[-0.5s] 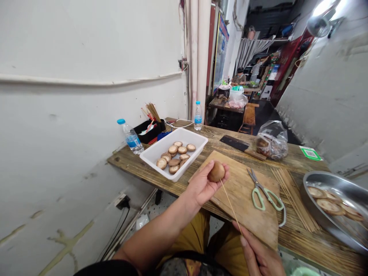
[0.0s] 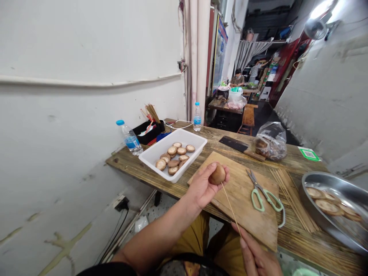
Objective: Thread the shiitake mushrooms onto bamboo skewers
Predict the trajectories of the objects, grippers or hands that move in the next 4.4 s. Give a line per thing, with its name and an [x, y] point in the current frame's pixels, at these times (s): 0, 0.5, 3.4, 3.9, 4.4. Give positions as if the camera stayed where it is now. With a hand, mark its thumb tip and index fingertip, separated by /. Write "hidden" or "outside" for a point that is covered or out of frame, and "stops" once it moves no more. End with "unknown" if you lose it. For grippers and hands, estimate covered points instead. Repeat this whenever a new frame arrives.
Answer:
brown shiitake mushroom: [217, 174] [221, 177] [205, 171] [202, 171] [206, 172]
thin bamboo skewer: [232, 209] [233, 211] [220, 193] [225, 202] [226, 204]
left hand: [216, 165]/[219, 164] [222, 169]/[226, 169] [198, 161]/[204, 162] [200, 164]/[202, 162] [201, 163]/[206, 163]
right hand: [241, 247]/[233, 224] [237, 243]/[232, 223] [228, 211]/[226, 211] [286, 201]/[284, 199] [274, 193]/[272, 198]

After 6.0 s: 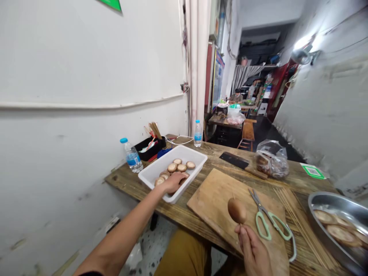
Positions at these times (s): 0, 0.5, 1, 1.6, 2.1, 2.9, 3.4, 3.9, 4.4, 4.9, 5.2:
brown shiitake mushroom: [237, 210] [232, 217] [216, 222] [225, 230] [228, 232] [231, 232] [232, 233] [232, 233] [233, 234] [233, 230] [234, 228]
brown shiitake mushroom: [183, 178] [182, 176] [194, 176] [210, 184] [213, 188] [217, 188] [218, 189] [221, 190] [224, 193] stops
thin bamboo skewer: [238, 225] [235, 231] [220, 235] [231, 245] [235, 249] [238, 249] [240, 251] [241, 251] [242, 252] [241, 247] [242, 246]
left hand: [185, 186]/[187, 181] [181, 174]/[182, 171] [189, 163]/[197, 168] [199, 173]/[211, 174] [206, 178]/[214, 180] [210, 177]/[219, 179] [213, 179]/[219, 180] [218, 181]/[222, 182] [222, 186]/[225, 186] [222, 183]/[227, 184] [223, 184]/[230, 187]
right hand: [239, 229]/[235, 229] [236, 248]/[231, 241] [220, 244]/[215, 246] [233, 253]/[228, 259] [237, 255]/[231, 262] [240, 254]/[236, 262] [241, 255]/[237, 265] [242, 254]/[238, 267] [242, 255]/[237, 267] [243, 250]/[238, 263] [243, 248]/[240, 264]

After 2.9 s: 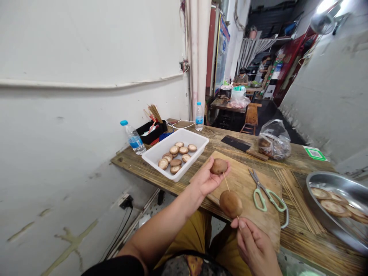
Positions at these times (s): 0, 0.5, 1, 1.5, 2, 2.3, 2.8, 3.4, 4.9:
brown shiitake mushroom: [231, 204] [231, 205] [232, 205] [233, 205] [233, 202] [234, 200] [233, 195] [229, 190] [218, 180]
brown shiitake mushroom: [219, 166] [220, 167] [223, 168] [225, 171] [226, 169] [227, 171] [229, 171] [226, 169] [217, 167]
thin bamboo skewer: [237, 217] [238, 219] [240, 219] [240, 220] [240, 215] [241, 215] [239, 210] [238, 209] [224, 206]
left hand: [212, 157]/[221, 158] [215, 158]/[221, 159] [220, 160]/[224, 160] [223, 164]/[226, 164] [224, 161]/[229, 162] [225, 162]/[231, 165] [228, 164]/[236, 166] [217, 158]/[226, 157] [218, 169]/[223, 171]
right hand: [238, 221]/[234, 228] [240, 222]/[235, 230] [240, 220]/[236, 231] [240, 221]/[235, 231] [241, 218]/[236, 227] [242, 216]/[238, 229] [242, 210]/[237, 221] [234, 217]/[230, 216] unknown

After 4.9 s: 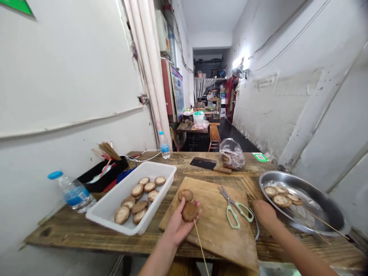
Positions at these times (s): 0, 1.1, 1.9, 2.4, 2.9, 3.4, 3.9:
brown shiitake mushroom: [189, 212] [182, 205] [180, 202] [183, 201] [186, 198] stops
brown shiitake mushroom: [186, 196] [174, 192] [172, 191] [175, 188] [175, 185] [176, 185] [177, 182]
thin bamboo skewer: [200, 242] [196, 227] [198, 227] [200, 227] [203, 221] [205, 222] [207, 224]
thin bamboo skewer: hidden [195, 241] [195, 239] [197, 239] [198, 229] stops
left hand: [187, 198]/[193, 199] [170, 193]/[181, 192] [170, 192]/[179, 192] [173, 190]/[182, 189] [176, 188]/[183, 187] [178, 188]/[186, 188] [176, 190]/[187, 186]

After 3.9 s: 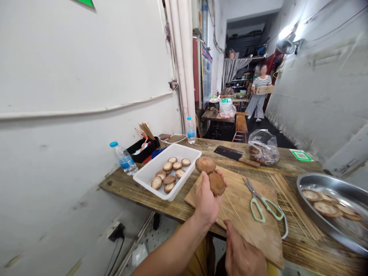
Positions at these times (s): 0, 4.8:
brown shiitake mushroom: [216, 183] [225, 212]
brown shiitake mushroom: [206, 165] [211, 188]
left hand: [205, 172]/[216, 171] [204, 185]/[217, 181]
right hand: [231, 237]/[224, 220] [238, 240]/[235, 235]

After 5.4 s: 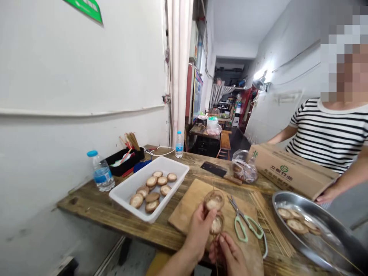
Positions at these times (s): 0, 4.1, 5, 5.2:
brown shiitake mushroom: [216, 225] [216, 222] [211, 231] [212, 229]
brown shiitake mushroom: [214, 202] [209, 195] [204, 204] [204, 203]
thin bamboo skewer: [217, 257] [217, 243] [222, 252] [224, 253]
thin bamboo skewer: [225, 253] [226, 241] [213, 255] [214, 253]
left hand: [216, 204]/[217, 200] [211, 209]/[219, 206] [192, 192]/[204, 193] [195, 193]/[203, 192]
right hand: [220, 233]/[214, 239] [219, 255]/[217, 270] unknown

